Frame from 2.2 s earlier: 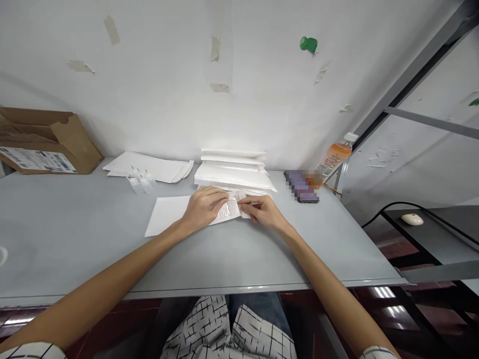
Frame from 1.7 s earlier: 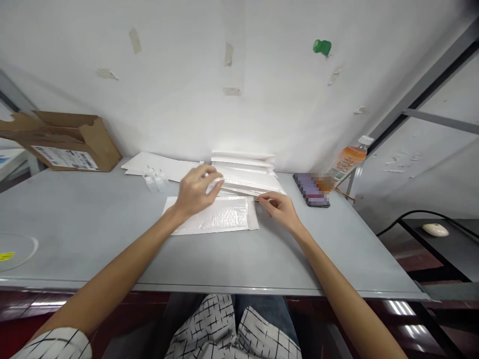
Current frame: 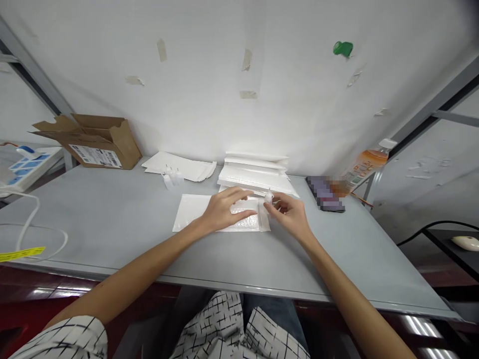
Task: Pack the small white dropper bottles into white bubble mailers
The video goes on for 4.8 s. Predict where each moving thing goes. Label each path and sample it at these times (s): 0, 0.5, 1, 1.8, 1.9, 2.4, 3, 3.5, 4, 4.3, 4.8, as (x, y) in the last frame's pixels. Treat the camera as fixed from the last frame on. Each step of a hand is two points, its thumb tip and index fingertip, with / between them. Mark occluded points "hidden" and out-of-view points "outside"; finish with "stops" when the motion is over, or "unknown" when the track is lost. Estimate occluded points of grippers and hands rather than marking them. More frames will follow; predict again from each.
white bubble mailer: (221, 213) (219, 214) (217, 212) (218, 212) (218, 212) (217, 212) (218, 212) (217, 211) (252, 174) (256, 171) (256, 171)
left hand: (257, 212)/(255, 196) (251, 226)/(252, 204) (252, 224)/(254, 205) (253, 227)/(254, 209) (253, 227)/(254, 209) (254, 228)/(255, 209) (247, 239)/(253, 210) (246, 213)/(252, 200) (232, 173)/(227, 153) (234, 185)/(234, 176) (234, 189)/(235, 175)
right hand: (264, 203)/(266, 202) (264, 207)/(265, 205) (260, 214)/(260, 221) (259, 217)/(255, 221) (259, 218)/(257, 224) (258, 221)/(260, 229) (263, 212)/(262, 213) (265, 217)/(252, 210) (299, 172)/(296, 169) (287, 175)/(284, 177) (287, 175)/(284, 175)

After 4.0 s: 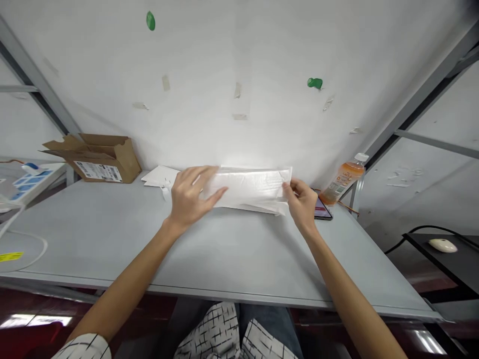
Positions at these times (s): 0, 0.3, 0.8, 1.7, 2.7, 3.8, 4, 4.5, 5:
white bubble mailer: (161, 177) (161, 177) (161, 177) (178, 178) (178, 181) (221, 187) (224, 188) (261, 193) (286, 205)
left hand: (225, 186)/(221, 169) (228, 196)/(228, 188) (228, 200)/(229, 187) (196, 193)/(200, 193) (195, 192)/(198, 195) (241, 214)/(251, 212) (245, 218)/(256, 217) (225, 193)/(230, 187) (233, 200)/(235, 182)
right hand: (284, 184)/(282, 181) (277, 186)/(274, 188) (277, 186)/(275, 186) (285, 184)/(281, 185) (283, 185)/(278, 190) (262, 191)/(258, 198) (264, 192)/(264, 207) (300, 178)/(302, 189) (315, 178)/(321, 190)

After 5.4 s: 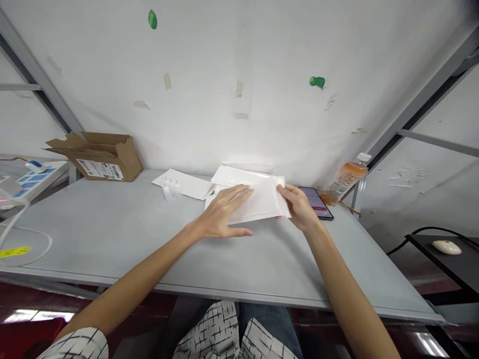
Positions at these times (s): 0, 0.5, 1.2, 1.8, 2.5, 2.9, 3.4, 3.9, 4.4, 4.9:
white bubble mailer: (251, 200) (218, 218) (206, 226) (162, 227) (164, 227) (163, 226) (200, 224) (215, 221) (211, 220) (211, 220)
pair of small white dropper bottles: (174, 188) (174, 188) (174, 188) (174, 188) (175, 191) (197, 187) (250, 215) (258, 219) (265, 230) (266, 232)
left hand: (252, 235)/(255, 191) (239, 237)/(249, 210) (219, 244)/(230, 219) (180, 237)/(189, 214) (181, 239)/(189, 213) (181, 237)/(188, 213) (220, 234)/(224, 213) (233, 231)/(238, 212) stops
right hand: (277, 186)/(274, 192) (252, 225)/(255, 226) (242, 233)/(251, 236) (177, 175)/(176, 172) (176, 182)/(174, 186) (193, 175)/(191, 178) (257, 208)/(259, 209) (256, 212)/(255, 215) (250, 217)/(247, 223) (256, 211)/(259, 217)

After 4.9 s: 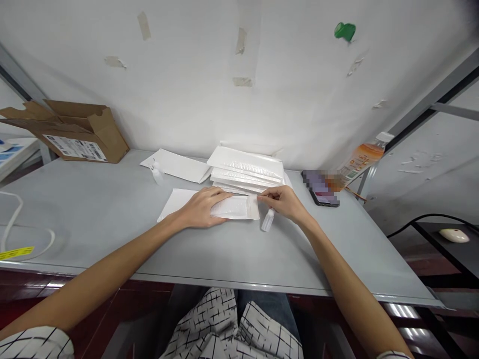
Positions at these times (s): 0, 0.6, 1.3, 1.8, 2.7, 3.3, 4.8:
white bubble mailer: (207, 206) (206, 207) (206, 207) (206, 208) (209, 206) (208, 209) (236, 210)
pair of small white dropper bottles: (267, 219) (256, 207) hidden hidden hidden hidden hidden
left hand: (228, 217)/(234, 197) (228, 218)/(233, 198) (227, 218)/(234, 199) (227, 219)/(235, 199) (227, 219)/(235, 190) (226, 219)/(244, 200) (231, 209)/(233, 186)
right hand: (257, 197)/(260, 204) (260, 206)/(254, 200) (244, 216)/(236, 212) (247, 217)/(238, 218) (248, 198)/(253, 211) (248, 200)/(247, 205) (276, 181)/(264, 177)

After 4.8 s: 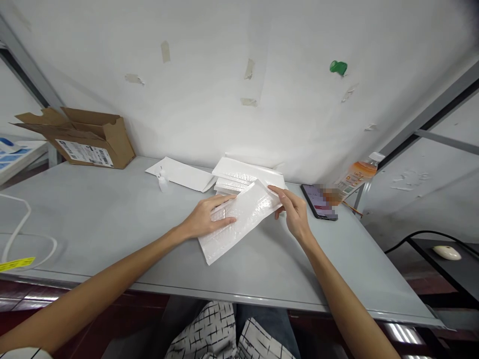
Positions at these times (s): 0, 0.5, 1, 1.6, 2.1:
white bubble mailer: (238, 220) (235, 199) (258, 166) (259, 164) (262, 169)
small white dropper bottle: (162, 182) (162, 182) (158, 180) (153, 177) (125, 170)
left hand: (236, 219)/(237, 197) (214, 187)/(227, 203) (159, 154)/(150, 147) (172, 176)/(167, 174) (132, 166)/(138, 167)
right hand: (279, 193)/(267, 189) (275, 194)/(275, 202) (288, 166)/(292, 168) (278, 167)/(281, 161) (172, 201)/(182, 191)

